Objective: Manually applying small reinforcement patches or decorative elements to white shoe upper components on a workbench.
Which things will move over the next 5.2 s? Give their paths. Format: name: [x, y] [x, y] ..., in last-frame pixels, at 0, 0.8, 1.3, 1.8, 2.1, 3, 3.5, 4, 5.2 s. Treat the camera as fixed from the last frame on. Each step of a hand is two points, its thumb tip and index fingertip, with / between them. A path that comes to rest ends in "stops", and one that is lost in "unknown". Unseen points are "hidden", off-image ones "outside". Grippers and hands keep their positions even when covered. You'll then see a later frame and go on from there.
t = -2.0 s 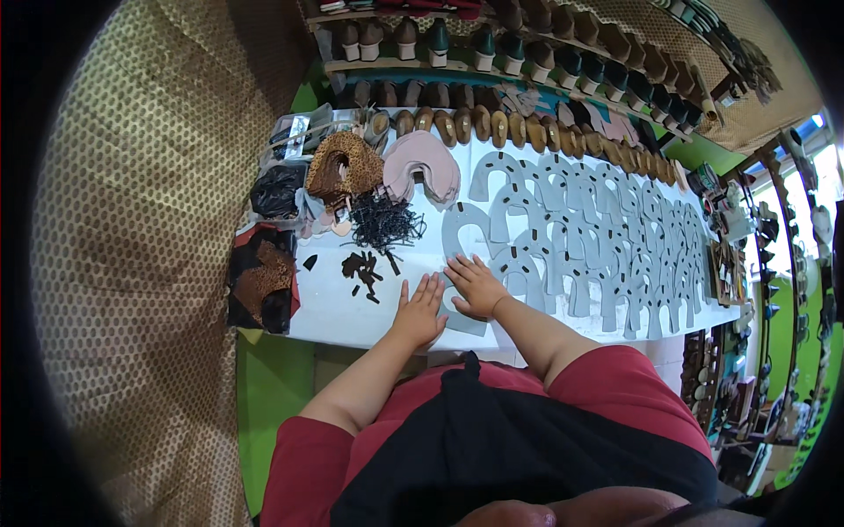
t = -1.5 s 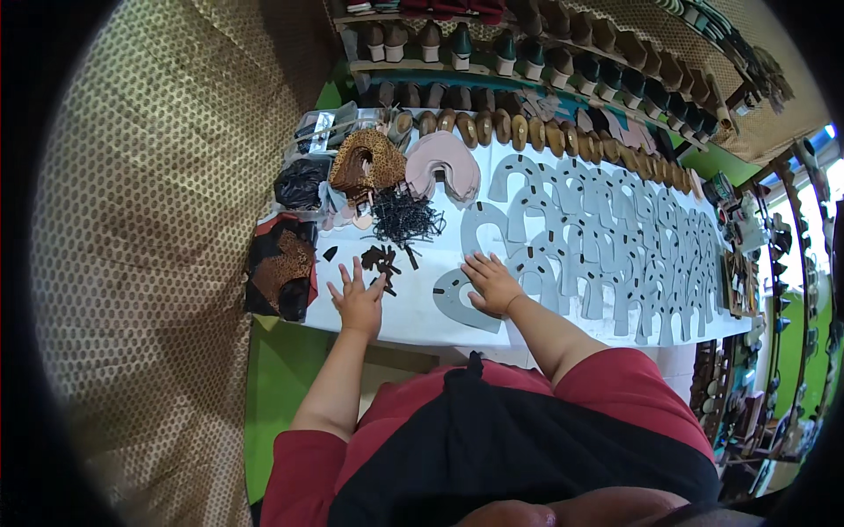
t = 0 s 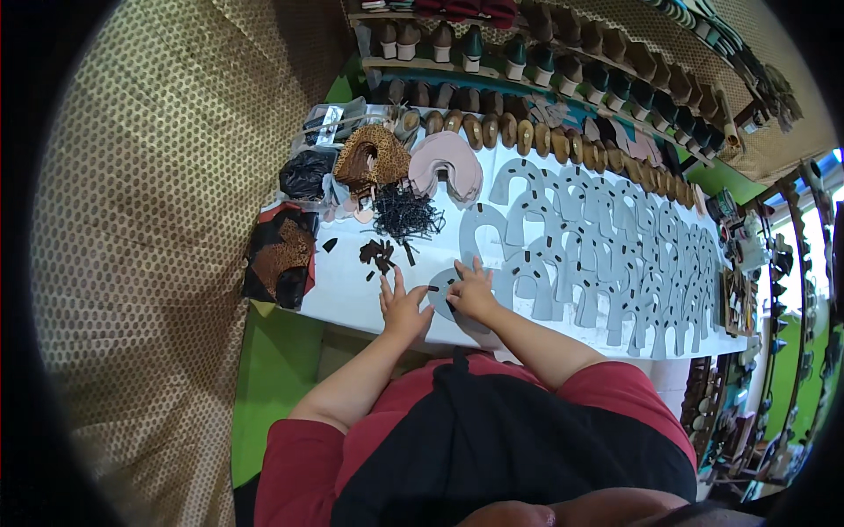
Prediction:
right hand: [450, 301]/[451, 298] [458, 319]/[450, 305] stops

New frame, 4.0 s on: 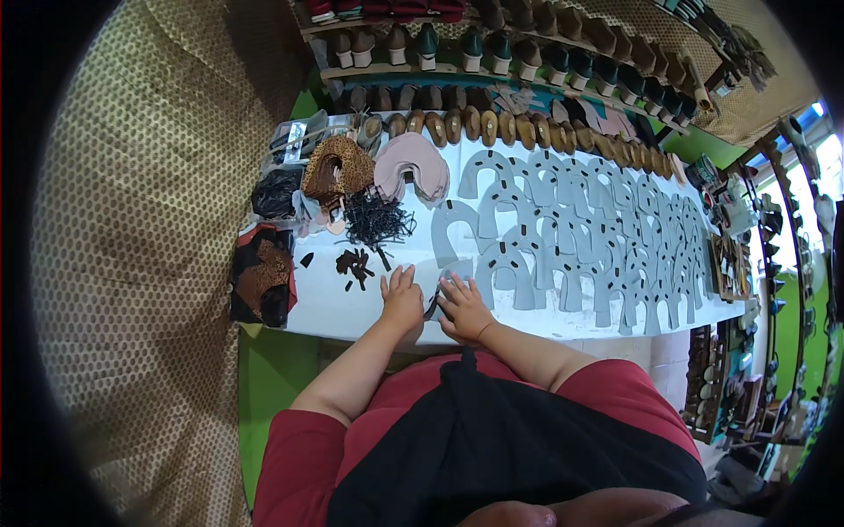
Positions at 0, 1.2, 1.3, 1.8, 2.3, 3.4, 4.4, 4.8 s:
grey U-shaped shoe upper: [433, 298] [430, 293] [429, 293] [421, 288] [420, 286] [439, 291] [531, 277] [531, 277]
left hand: [419, 299]/[417, 297] [409, 296]/[408, 295] [408, 294]/[407, 292] [413, 298]/[400, 278] [409, 304]/[393, 270] [339, 343]/[314, 318] [422, 311]/[406, 276] [434, 314]/[398, 283]
right hand: [441, 319]/[439, 298] [441, 319]/[443, 305] [441, 318]/[440, 298] [441, 318]/[437, 284] [442, 317]/[438, 285] [441, 280]/[434, 273] [549, 272]/[553, 250] [532, 301]/[528, 272]

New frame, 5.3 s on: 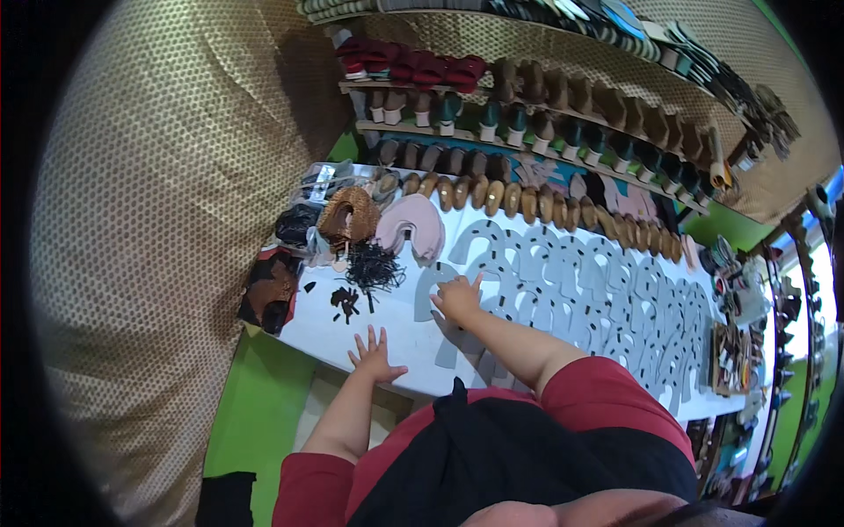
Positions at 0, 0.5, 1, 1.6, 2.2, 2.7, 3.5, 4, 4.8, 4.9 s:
grey U-shaped shoe upper: [435, 277] [425, 279] [448, 299] [415, 310] [385, 321] stops
small black patch: hidden hidden hidden hidden hidden hidden [349, 323] [392, 320] stops
left hand: [407, 374]/[381, 330] [408, 375]/[382, 332] [410, 372]/[386, 328] [341, 331]/[322, 301] [332, 329]/[325, 304] [332, 330]/[325, 304] [332, 331]/[327, 307] [329, 331]/[325, 307] stops
right hand: [436, 299]/[441, 290] [434, 276]/[431, 271] [457, 290]/[452, 291] [406, 323]/[405, 322] [394, 371]/[398, 343] [365, 329]/[367, 322] [366, 330]/[368, 327] [413, 321]/[415, 320] [408, 322]/[403, 309] [409, 324]/[402, 311]

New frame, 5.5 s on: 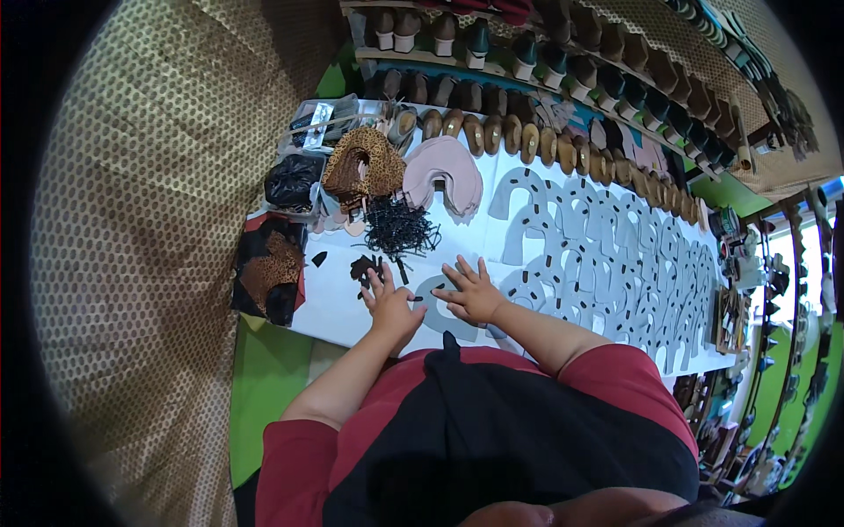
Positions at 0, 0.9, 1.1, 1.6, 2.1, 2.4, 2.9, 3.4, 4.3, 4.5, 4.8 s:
left hand: [424, 306]/[412, 296] [430, 299]/[419, 293] [429, 297]/[417, 297] [426, 295]/[427, 293] [430, 295]/[428, 296] [421, 298]/[421, 300] [416, 301]/[417, 301] [436, 320]/[432, 285] [354, 306]/[334, 275] [355, 306]/[338, 277] [356, 306]/[341, 280]
right hand: [451, 307]/[435, 293] [450, 307]/[435, 293] [451, 308]/[435, 293] [454, 309]/[441, 296] [452, 309]/[439, 295] [453, 305]/[444, 283] [454, 303]/[445, 281] [451, 304]/[445, 276] [435, 283]/[434, 269] [400, 279]/[395, 272] [391, 274]/[387, 271]

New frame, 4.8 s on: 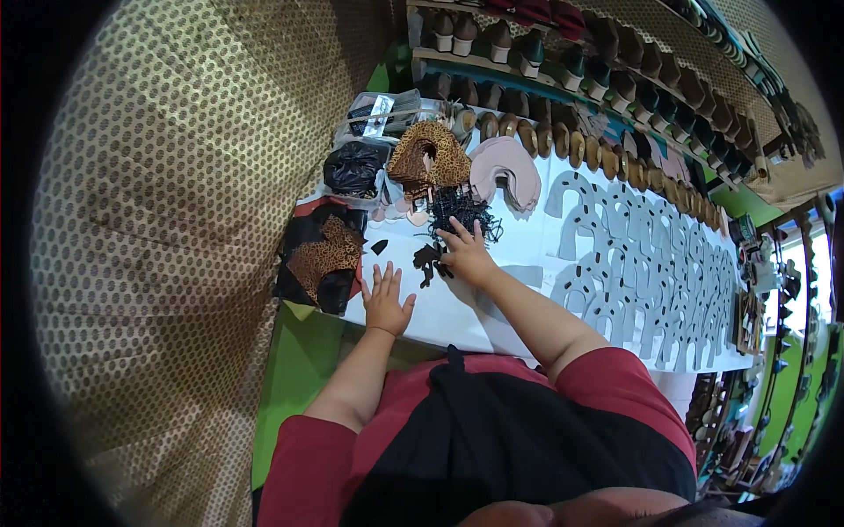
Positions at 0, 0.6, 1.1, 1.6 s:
small black patch: [442, 262] [504, 289] [496, 296] [491, 296]
right hand: [449, 266]/[445, 263] [498, 294]/[500, 293] [495, 299]/[498, 295] [494, 323]/[493, 299]

